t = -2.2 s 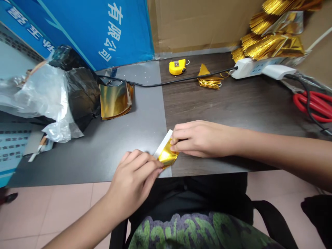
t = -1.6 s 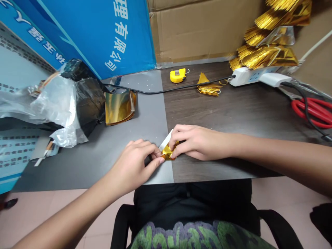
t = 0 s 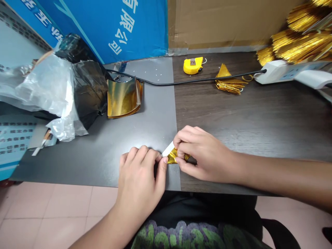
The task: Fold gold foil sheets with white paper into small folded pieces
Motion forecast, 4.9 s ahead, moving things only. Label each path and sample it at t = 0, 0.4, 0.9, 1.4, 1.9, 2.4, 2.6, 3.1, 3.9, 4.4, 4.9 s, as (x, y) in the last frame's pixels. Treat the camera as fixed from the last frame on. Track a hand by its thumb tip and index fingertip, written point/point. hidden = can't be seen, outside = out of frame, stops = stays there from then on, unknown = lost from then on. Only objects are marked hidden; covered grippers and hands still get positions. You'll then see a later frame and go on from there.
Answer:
gold foil sheet with white backing: (173, 152) (173, 152) (174, 153) (173, 152) (171, 154) (171, 154) (172, 153) (170, 154) (177, 157) (178, 167) (177, 159)
left hand: (164, 157)/(160, 165) (164, 156)/(159, 164) (163, 156)/(158, 164) (163, 157)/(157, 164) (152, 159)/(152, 158) (163, 166)/(166, 165) (163, 159)/(164, 161) (162, 159)/(155, 154) (171, 191)/(172, 171) (174, 194)/(180, 193) (179, 179)/(180, 181)
right hand: (178, 157)/(186, 161) (178, 155)/(186, 162) (177, 156)/(179, 159) (178, 157)/(177, 160) (179, 157)/(180, 162) (178, 158)/(179, 161) (179, 158)/(178, 161) (169, 161)/(181, 161) (180, 172)/(186, 169) (182, 187)/(190, 184) (182, 173)/(183, 176)

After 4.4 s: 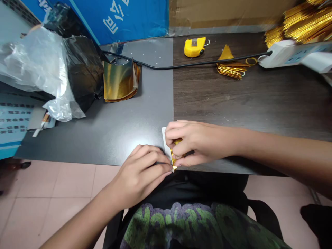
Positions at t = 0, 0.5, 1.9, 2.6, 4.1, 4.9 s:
gold foil sheet with white backing: (172, 148) (171, 140) stops
left hand: (167, 172)/(172, 170) (172, 158)/(173, 160) (171, 156)/(170, 157) (170, 157)/(173, 157) (165, 156)/(167, 156) (156, 151)/(164, 138)
right hand: (174, 164)/(183, 163) (175, 152)/(176, 156) (176, 154)/(174, 156) (174, 157)/(175, 156) (173, 157)/(176, 155) (176, 156)/(179, 158)

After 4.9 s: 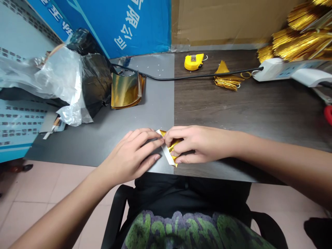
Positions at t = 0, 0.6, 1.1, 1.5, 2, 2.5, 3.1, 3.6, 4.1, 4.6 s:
gold foil sheet with white backing: (170, 147) (174, 144) (176, 145) (181, 147) (188, 134) (189, 123) (188, 102) (190, 98) (190, 100) (190, 114)
left hand: (157, 156)/(165, 143) (170, 172)/(177, 163) (169, 174)/(178, 167) (172, 143)/(174, 139) (177, 132)/(180, 129) (180, 117)/(179, 119) (181, 108)/(182, 90) (180, 109)/(177, 88) (179, 109)/(176, 82) (176, 100)/(174, 88)
right hand: (176, 161)/(179, 162) (184, 164)/(180, 158) (182, 158)/(184, 156) (187, 158)/(187, 149) (207, 133)/(201, 138) (198, 121)/(198, 124) (206, 92)/(199, 93) (205, 86)/(202, 87) (208, 85)/(204, 86) (202, 96)/(196, 97)

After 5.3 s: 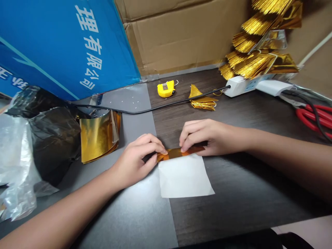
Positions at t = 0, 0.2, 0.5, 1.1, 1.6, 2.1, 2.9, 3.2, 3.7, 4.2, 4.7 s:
gold foil sheet with white backing: (183, 172) (182, 172) (182, 173) (181, 174) (180, 174) (180, 174) (180, 174) (182, 175) (183, 175) (177, 169) (177, 167)
left hand: (158, 152)/(166, 155) (157, 152)/(168, 157) (153, 152)/(167, 159) (167, 156)/(166, 150) (165, 157)/(168, 152) (168, 165)/(170, 157) (173, 176)/(172, 158) (171, 172)/(172, 159) (173, 174)/(171, 157) (165, 162)/(167, 157) (164, 158)/(165, 156)
right hand: (187, 154)/(184, 156) (197, 158)/(184, 162) (192, 164)/(188, 164) (189, 165)/(184, 162) (188, 166)/(184, 162) (188, 165)/(182, 163) (191, 177)/(179, 160) (188, 172)/(180, 162) (189, 170)/(180, 160) (185, 152)/(181, 155) (185, 149)/(181, 149)

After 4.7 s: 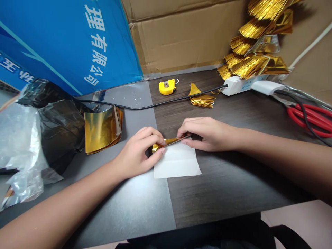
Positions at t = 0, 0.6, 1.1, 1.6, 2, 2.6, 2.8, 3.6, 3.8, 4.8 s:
gold foil sheet with white backing: (176, 157) (175, 155) (171, 146) (169, 137) (169, 136) (170, 143) (172, 150) stops
left hand: (164, 149)/(165, 147) (162, 146)/(166, 144) (161, 138)/(158, 128) (157, 135)/(143, 126) (160, 138)/(153, 126) (153, 131)/(152, 131) (154, 132)/(154, 134) (162, 142)/(161, 141) (162, 143)/(162, 142) (158, 136)/(157, 140)
right hand: (184, 141)/(180, 141) (183, 149)/(181, 148) (179, 141)/(173, 127) (180, 143)/(174, 126) (180, 138)/(173, 120) (178, 144)/(169, 126) (178, 142)/(178, 134) (181, 140)/(179, 136) (181, 139)/(180, 138) (177, 141)/(174, 130)

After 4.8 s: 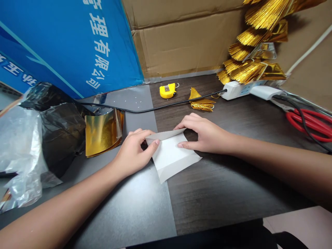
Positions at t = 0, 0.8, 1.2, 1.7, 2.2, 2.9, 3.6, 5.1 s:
gold foil sheet with white backing: (173, 154) (175, 156) (175, 157) (172, 153) (174, 135) (172, 135) (168, 124) (165, 120)
left hand: (158, 140)/(157, 143) (163, 153)/(162, 150) (160, 153)/(166, 150) (161, 150)/(162, 148) (145, 137)/(142, 129) (154, 141)/(163, 142) (155, 135)/(154, 140) (159, 133)/(140, 124)
right hand: (178, 145)/(175, 133) (183, 143)/(181, 138) (181, 142)/(182, 143) (180, 152)/(175, 139) (181, 134)/(176, 125) (179, 139)/(174, 130) (189, 125)/(185, 123) (177, 124)/(186, 114)

